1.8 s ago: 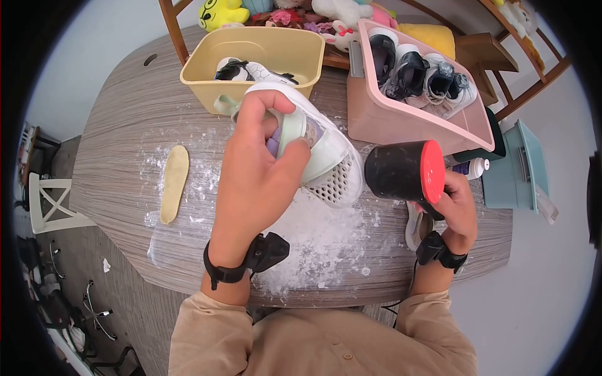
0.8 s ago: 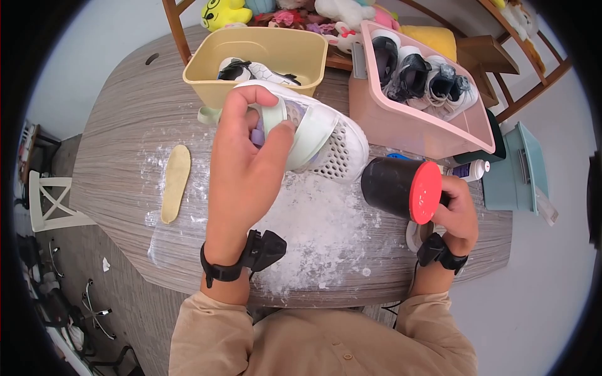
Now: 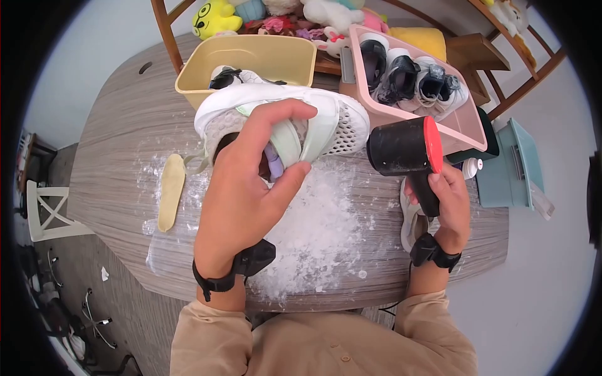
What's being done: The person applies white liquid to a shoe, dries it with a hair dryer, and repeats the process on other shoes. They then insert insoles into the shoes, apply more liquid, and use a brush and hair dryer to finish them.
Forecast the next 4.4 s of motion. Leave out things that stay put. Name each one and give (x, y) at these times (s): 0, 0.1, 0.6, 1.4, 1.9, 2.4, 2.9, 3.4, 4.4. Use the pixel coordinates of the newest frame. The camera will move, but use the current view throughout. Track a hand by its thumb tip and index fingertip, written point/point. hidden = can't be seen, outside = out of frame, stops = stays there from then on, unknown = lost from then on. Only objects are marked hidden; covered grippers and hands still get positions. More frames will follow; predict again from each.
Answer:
white sneaker with mint green straps: (287, 127) (286, 127) (289, 130) (302, 128) (307, 128) (299, 124) (298, 125) (295, 123) (292, 121)
black and red hair dryer: (406, 149) (407, 146) (410, 140) (419, 142) (421, 138) (419, 139) (417, 138) (417, 145) (414, 145)
left hand: (301, 167)/(304, 119) (301, 163)/(307, 124) (301, 156)/(306, 124) (302, 149)/(294, 113) (305, 148)/(297, 112) (296, 152)/(292, 117) (296, 152)/(295, 119) (291, 150)/(290, 118) (291, 147)/(287, 116)
right hand: (433, 169)/(410, 168) (435, 165)/(411, 167) (438, 161)/(413, 164) (447, 164)/(413, 163) stops

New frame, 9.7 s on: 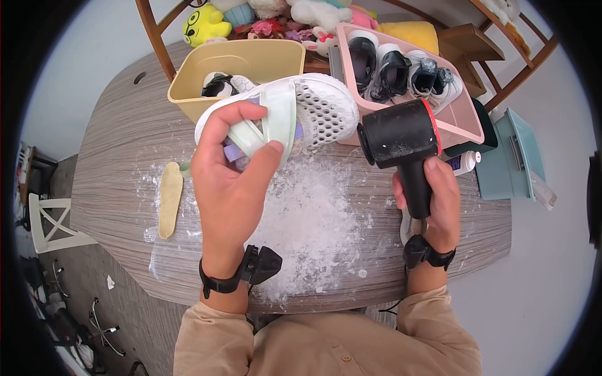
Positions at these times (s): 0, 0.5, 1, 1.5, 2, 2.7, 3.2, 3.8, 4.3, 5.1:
black and red hair dryer: (401, 138) (400, 139) (401, 137) (402, 137) (403, 142) (399, 141) (401, 141) (407, 137) (404, 145) (407, 151)

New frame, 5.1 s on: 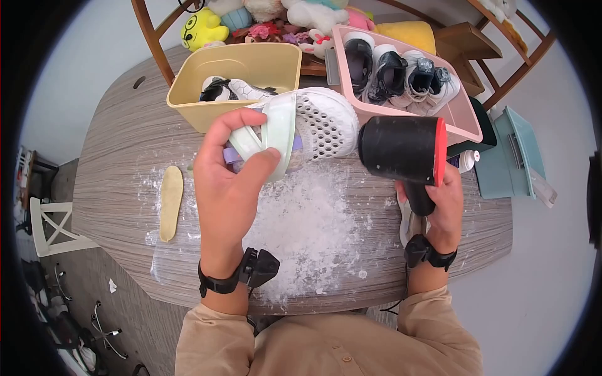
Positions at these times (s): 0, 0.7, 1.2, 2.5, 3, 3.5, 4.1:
black and red hair dryer: (403, 151) (401, 155) (402, 152) (400, 147) (400, 147) (400, 150) (394, 165)
left hand: (271, 152)/(261, 118) (266, 153)/(260, 124) (270, 155)/(265, 126) (271, 157)/(267, 129) (271, 158)/(266, 132) (268, 155)/(262, 129) (273, 148)/(262, 126)
right hand: (426, 177)/(407, 166) (428, 181)/(407, 170) (429, 179)/(407, 170) (426, 176)/(406, 168) (429, 175)/(406, 170) (428, 175)/(406, 170) (420, 187)/(404, 176)

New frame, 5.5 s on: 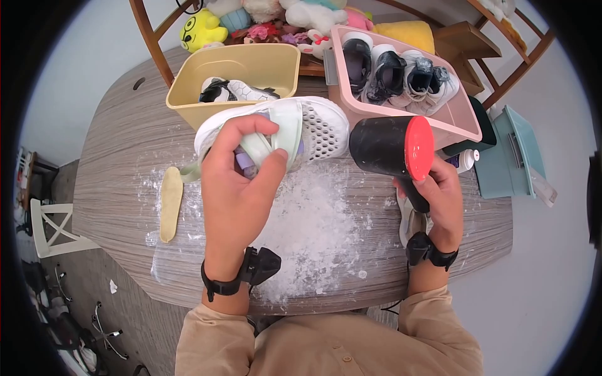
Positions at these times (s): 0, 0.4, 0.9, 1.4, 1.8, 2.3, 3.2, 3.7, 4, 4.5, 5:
black and red hair dryer: (393, 149) (394, 144) (391, 148) (395, 144) (396, 143) (395, 147) (405, 133) (397, 129) (395, 135) stops
left hand: (282, 151)/(273, 132) (281, 151)/(272, 131) (274, 149)/(263, 129) (281, 149)/(272, 129) (280, 152)/(270, 129) (287, 163)/(271, 123) (306, 164)/(304, 118) (295, 155)/(287, 113) (297, 155)/(287, 114) (293, 155)/(285, 117) (293, 153)/(287, 121)
right hand: (415, 174)/(399, 159) (415, 173)/(400, 159) (412, 176)/(397, 159) (415, 173)/(399, 157) (418, 173)/(400, 156) (418, 176)/(400, 160) (429, 162)/(406, 149) (422, 162)/(400, 149) (421, 166)/(401, 151) stops

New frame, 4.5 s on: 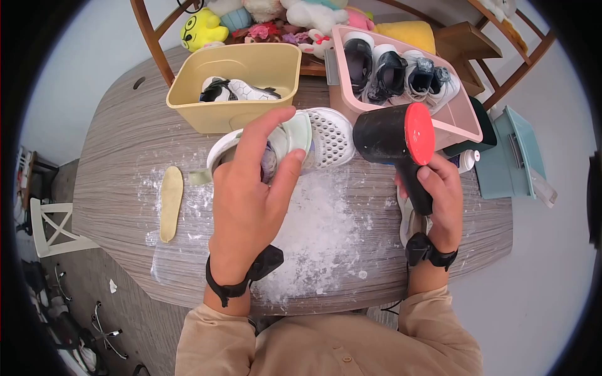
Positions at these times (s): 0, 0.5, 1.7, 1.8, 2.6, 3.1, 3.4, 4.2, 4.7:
left hand: (294, 155)/(286, 116) (294, 153)/(288, 121) (291, 153)/(287, 131) (288, 150)/(283, 130) (286, 151)/(280, 132) (295, 159)/(288, 135) (293, 159)/(286, 132) (291, 157)/(283, 128) (286, 153)/(277, 126)
right hand: (421, 167)/(401, 153) (419, 168)/(400, 152) (415, 168)/(398, 152) (415, 169)/(398, 155) (413, 174)/(397, 158) (415, 166)/(398, 148) (416, 166)/(399, 148) (413, 171)/(398, 150) (410, 173)/(396, 153)

